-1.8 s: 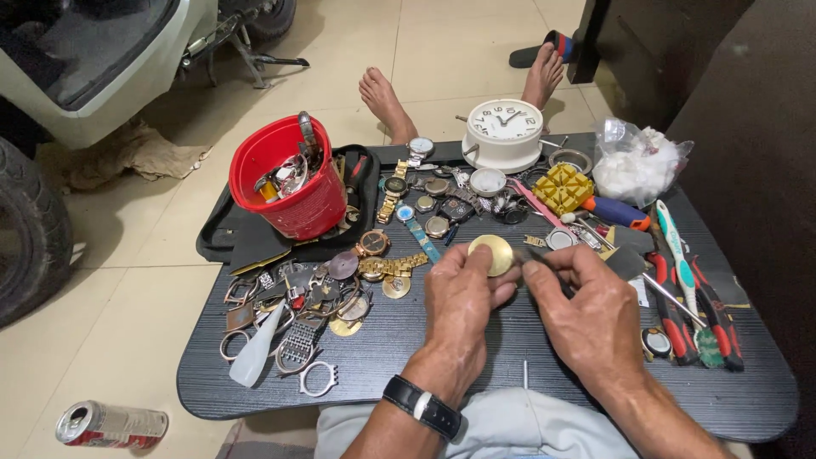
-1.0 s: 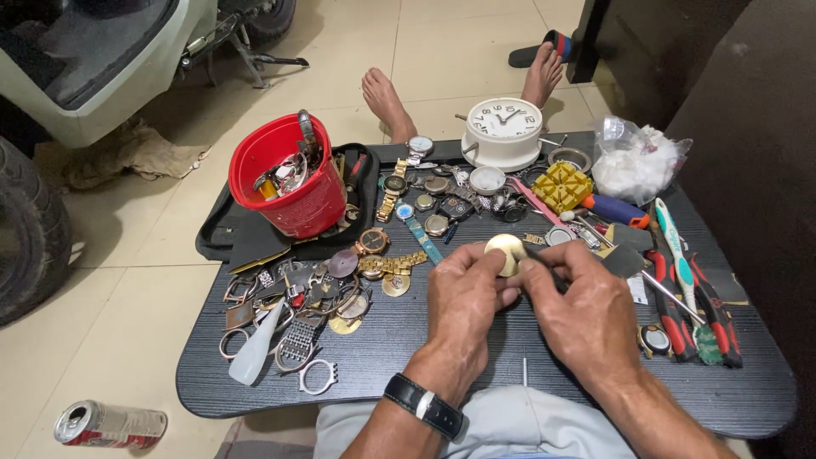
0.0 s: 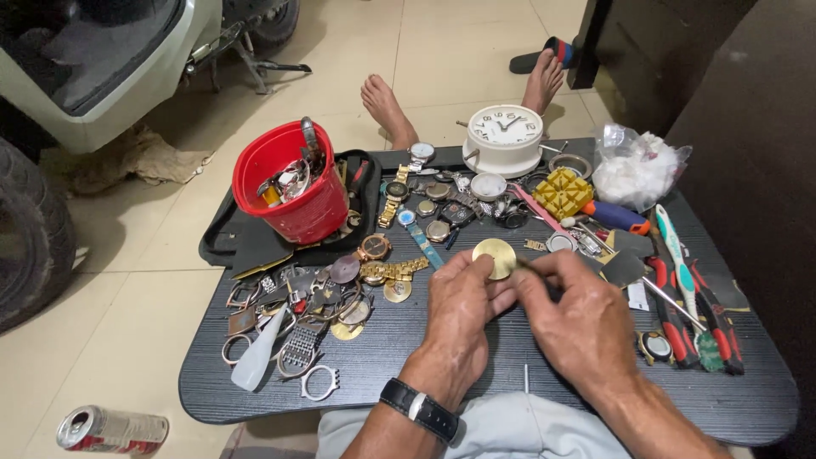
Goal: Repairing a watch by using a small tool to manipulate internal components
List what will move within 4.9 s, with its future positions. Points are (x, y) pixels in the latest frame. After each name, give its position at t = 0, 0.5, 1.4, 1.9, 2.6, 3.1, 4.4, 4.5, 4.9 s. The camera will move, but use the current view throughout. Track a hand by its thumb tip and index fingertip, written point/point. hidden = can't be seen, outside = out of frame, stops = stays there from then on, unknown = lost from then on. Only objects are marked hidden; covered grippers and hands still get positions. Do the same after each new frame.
right hand: (519, 273)/(528, 277) (517, 274)/(523, 275) (513, 279)/(520, 273) (515, 275)/(521, 276) (518, 271)/(526, 274) (521, 268)/(530, 270) (515, 276)/(520, 276) (521, 268)/(529, 269) (533, 264)/(537, 262)

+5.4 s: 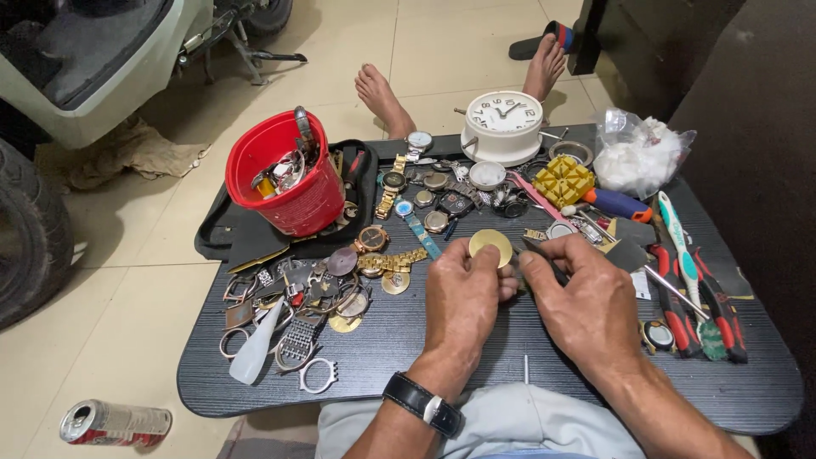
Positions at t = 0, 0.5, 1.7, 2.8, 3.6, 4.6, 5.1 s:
left hand: (494, 249)/(500, 247) (485, 249)/(494, 266) (498, 247)/(502, 272) (497, 247)/(500, 267) (496, 245)/(494, 277) (492, 240)/(505, 262) (491, 241)/(503, 263)
right hand: (526, 256)/(534, 254) (514, 267)/(520, 268) (529, 258)/(534, 259) (523, 260)/(527, 262) (521, 265)/(526, 271) (527, 264)/(533, 269) (529, 264)/(534, 269)

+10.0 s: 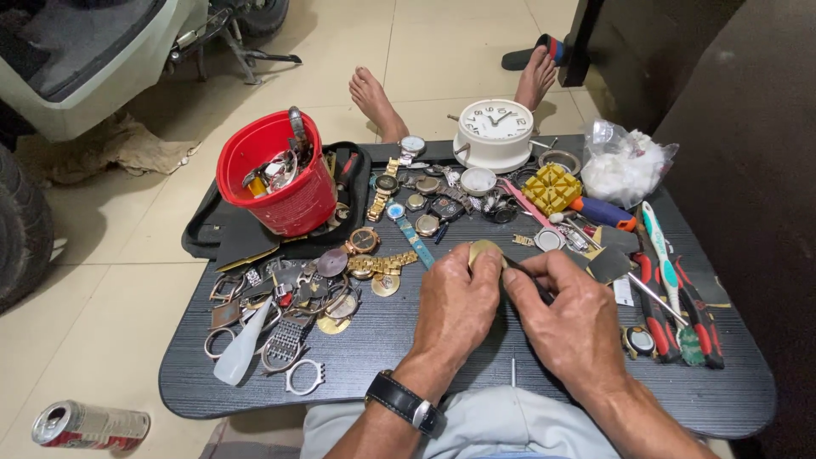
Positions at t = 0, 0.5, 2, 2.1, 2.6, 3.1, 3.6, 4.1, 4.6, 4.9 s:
left hand: (488, 252)/(490, 278) (493, 260)/(491, 289) (483, 248)/(480, 279) (484, 248)/(481, 283) (490, 249)/(498, 262) (496, 256)/(493, 284) (478, 248)/(488, 250) (493, 259)/(514, 258) (487, 253)/(510, 254) (487, 251)/(506, 248)

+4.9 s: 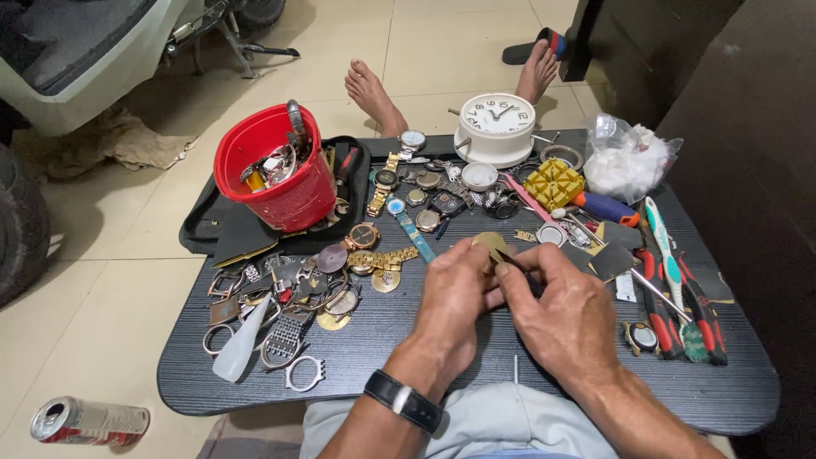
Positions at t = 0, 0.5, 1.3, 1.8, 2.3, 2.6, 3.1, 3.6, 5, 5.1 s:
brass watch dial with white face: (490, 251) (492, 252) (493, 260) (504, 254) (495, 267) (490, 266) (397, 239) stops
small dark flat tool: (511, 261) (518, 255) (528, 241) (531, 249) (529, 251) (531, 248) (523, 254) (518, 254) stops
small gold watch dial: (333, 319) (333, 319) (333, 319) (333, 319) (333, 319) (333, 319) hidden hidden (386, 304) (382, 305)
round metal watch case: (342, 300) (342, 300) (342, 300) (342, 300) (342, 300) (342, 300) (342, 299) (342, 299) (386, 282) (385, 283)
left hand: (490, 247)/(509, 244) (486, 244)/(502, 240) (494, 253)/(506, 243) (498, 241)/(508, 241) (502, 275)/(489, 235) (479, 253)/(486, 241) (374, 231)/(369, 204) (340, 318)/(322, 324) (378, 306)/(366, 305) (393, 306)/(364, 298)
right hand: (505, 269)/(513, 272) (512, 260)/(517, 264) (518, 245)/(524, 246) (520, 259)/(526, 249) (516, 266)/(523, 252) (517, 261)/(526, 247) (510, 261)/(516, 248) (506, 263)/(513, 255) stops

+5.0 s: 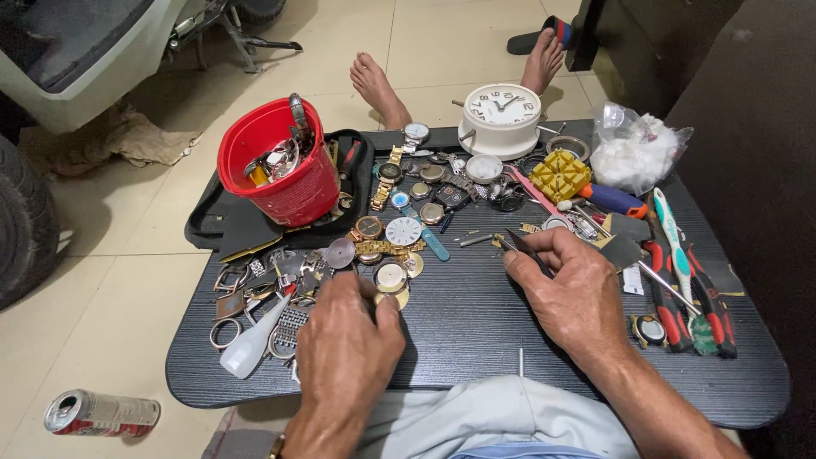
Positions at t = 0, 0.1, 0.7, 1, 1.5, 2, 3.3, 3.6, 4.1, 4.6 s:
small dark flat tool: (523, 246) (522, 247) (495, 248) (437, 251) (427, 248) (421, 259) (506, 253) (522, 241) (516, 242) (506, 252)
small gold watch dial: (391, 298) (388, 299) (386, 300) (391, 297) (349, 289) (391, 271) (475, 266) (478, 260) stops
round metal watch case: (391, 277) (390, 277) (389, 278) (391, 278) (369, 288) stops
left hand: (383, 300)/(371, 300) (399, 301)/(369, 293) (403, 302)/(363, 287) (400, 303)/(374, 303) (350, 287)/(337, 272) (387, 269)/(385, 264) (467, 258)/(475, 259) (476, 260)/(482, 252) (471, 264)/(469, 245) (467, 260)/(473, 244)
right hand: (511, 257)/(517, 252) (511, 257)/(517, 251) (481, 261)/(487, 254) (430, 266)/(431, 256) (417, 262)/(422, 248) (427, 258)/(428, 246) (502, 262)/(505, 261) (516, 249)/(524, 251) (511, 251)/(517, 255) (500, 261)/(505, 263)

